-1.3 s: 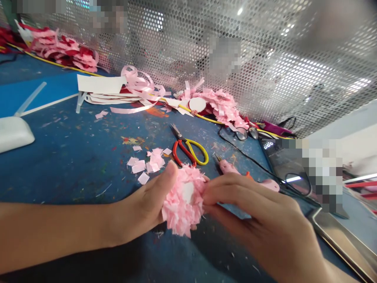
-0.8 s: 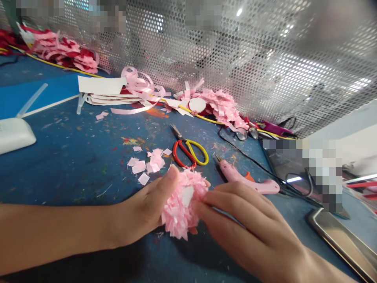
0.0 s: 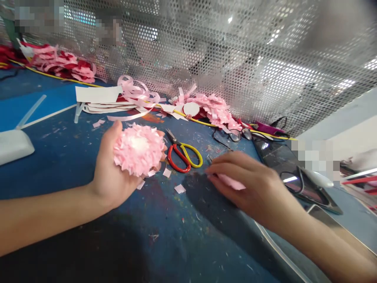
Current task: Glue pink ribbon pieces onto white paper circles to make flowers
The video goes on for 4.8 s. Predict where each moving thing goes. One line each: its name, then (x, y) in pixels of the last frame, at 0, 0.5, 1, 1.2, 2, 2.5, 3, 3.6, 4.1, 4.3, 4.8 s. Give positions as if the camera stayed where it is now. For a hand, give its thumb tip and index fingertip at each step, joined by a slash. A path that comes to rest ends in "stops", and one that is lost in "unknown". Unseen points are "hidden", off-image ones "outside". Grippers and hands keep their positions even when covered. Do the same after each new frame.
pink ribbon flower on white paper circle: (139, 149) (156, 172) (181, 207) (195, 227) (184, 192) (193, 197) (189, 192) (196, 202) (195, 199) (196, 198) (187, 193)
pink hot glue gun: (233, 182) (233, 182) (233, 182) (233, 182) (233, 182) (236, 187) (294, 206) (272, 245) (274, 245) (301, 240) (251, 186)
left hand: (116, 127)/(159, 129) (184, 244)/(209, 253) (185, 238)/(219, 251) (181, 226)/(215, 246) (170, 159)/(203, 178) (192, 160)/(211, 184) (179, 156)/(204, 174) (194, 166)/(219, 176) (193, 169)/(214, 177) (192, 174)/(210, 174) (183, 170)/(194, 163)
right hand: (211, 176)/(203, 176) (190, 160)/(186, 164) (143, 146)/(144, 151) (162, 148)/(162, 151) (217, 220)/(216, 229) (263, 189)/(232, 176) (276, 193)/(264, 181) (274, 230)/(255, 235) (261, 230)/(253, 235) (259, 243)/(258, 237) (262, 192)/(246, 181)

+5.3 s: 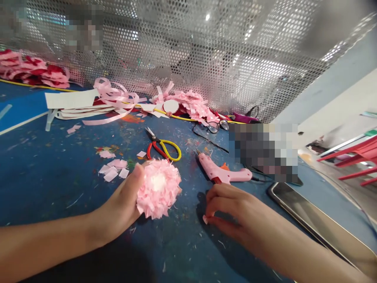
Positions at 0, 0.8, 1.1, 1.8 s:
pink ribbon flower on white paper circle: (158, 187) (160, 199) (160, 202) (163, 181)
folded pink ribbon petal: (205, 219) (168, 184) (168, 184) hidden
left hand: (140, 161)/(171, 160) (148, 173)/(174, 167) (153, 176)/(178, 170) (145, 148)/(183, 164)
right hand: (209, 215)/(205, 223) (180, 182)/(178, 193) (178, 184)/(177, 192) (217, 201)/(218, 208)

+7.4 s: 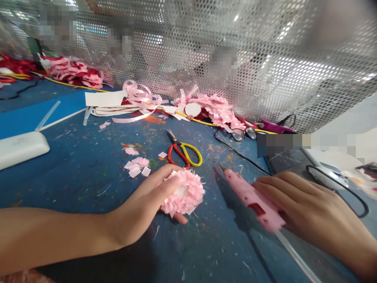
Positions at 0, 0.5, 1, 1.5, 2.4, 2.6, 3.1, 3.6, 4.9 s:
pink ribbon flower on white paper circle: (183, 193) (189, 207) (189, 209) (188, 213) (191, 206) (192, 206) (194, 216) (195, 222) (224, 269)
pink hot glue gun: (253, 201) (253, 189) stops
left hand: (181, 174)/(191, 181) (198, 223)/(206, 194) (200, 230)/(208, 197) (204, 234)/(207, 208) (193, 198)/(202, 187) (199, 213)/(200, 190) (202, 215)/(202, 207) (203, 219)/(201, 213) (188, 198)/(193, 198)
right hand: (275, 200)/(256, 194) (210, 209)/(204, 213) (208, 199)/(203, 205) (209, 196)/(205, 207) (209, 215)/(201, 201) (204, 207)/(202, 198) (205, 208)/(208, 215) (202, 210)/(209, 221) (250, 198)/(247, 198)

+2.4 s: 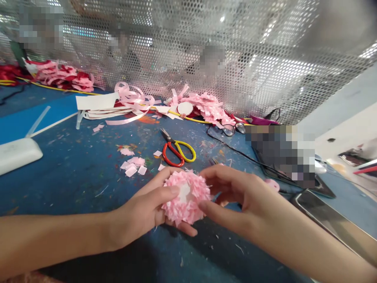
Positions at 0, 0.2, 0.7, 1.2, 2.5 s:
pink ribbon flower on white paper circle: (186, 197) (186, 197) (189, 207) (190, 212) (217, 249)
left hand: (185, 188)/(194, 179) (192, 201)/(193, 182) (194, 203)/(195, 197) (195, 206)/(194, 203) (183, 190)/(187, 191)
right hand: (201, 202)/(194, 191) (195, 195)/(194, 188) (197, 197)/(200, 203) (195, 199)/(202, 209) (238, 186)/(236, 186)

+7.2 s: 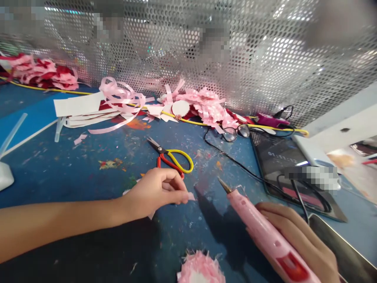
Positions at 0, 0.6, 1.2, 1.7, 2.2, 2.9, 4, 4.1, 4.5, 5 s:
pink hot glue gun: (268, 238) hidden hidden (239, 251) (237, 212) stops
small pink ribbon square: (190, 197) (190, 203) (190, 206) (189, 205) (195, 227) (199, 234) (202, 225) (202, 226) (201, 227) (199, 230)
left hand: (193, 193)/(184, 195) (190, 203)/(187, 196) (188, 204)/(184, 187) (188, 203)/(182, 184) (193, 222)/(184, 194) (194, 229)/(189, 200) (196, 223)/(196, 206) (195, 223)/(195, 208) (192, 223)/(194, 209) (185, 222)/(199, 218)

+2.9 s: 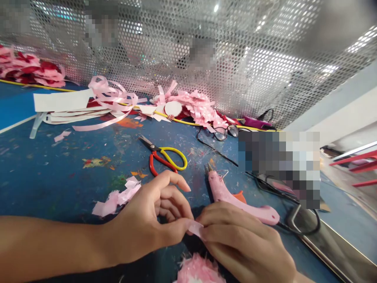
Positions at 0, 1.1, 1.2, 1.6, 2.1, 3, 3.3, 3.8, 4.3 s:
small pink ribbon square: (196, 229) (200, 218) (200, 219) (199, 221) (196, 225) (195, 225) (194, 225) (194, 227) (194, 230)
left hand: (190, 225)/(184, 194) (192, 217)/(192, 197) (191, 218)/(192, 199) (188, 219)/(190, 201) (180, 219)/(196, 210) (180, 217)/(186, 212) (180, 219)/(184, 213) (182, 221)/(188, 214) (182, 226)/(191, 221)
right hand: (207, 235)/(199, 242) (204, 222)/(214, 226) (205, 223)/(213, 227) (206, 223)/(213, 227) (202, 227)/(206, 226) (202, 227)/(202, 232) (201, 225)/(197, 231) (201, 225)/(196, 232) (200, 227)/(196, 234)

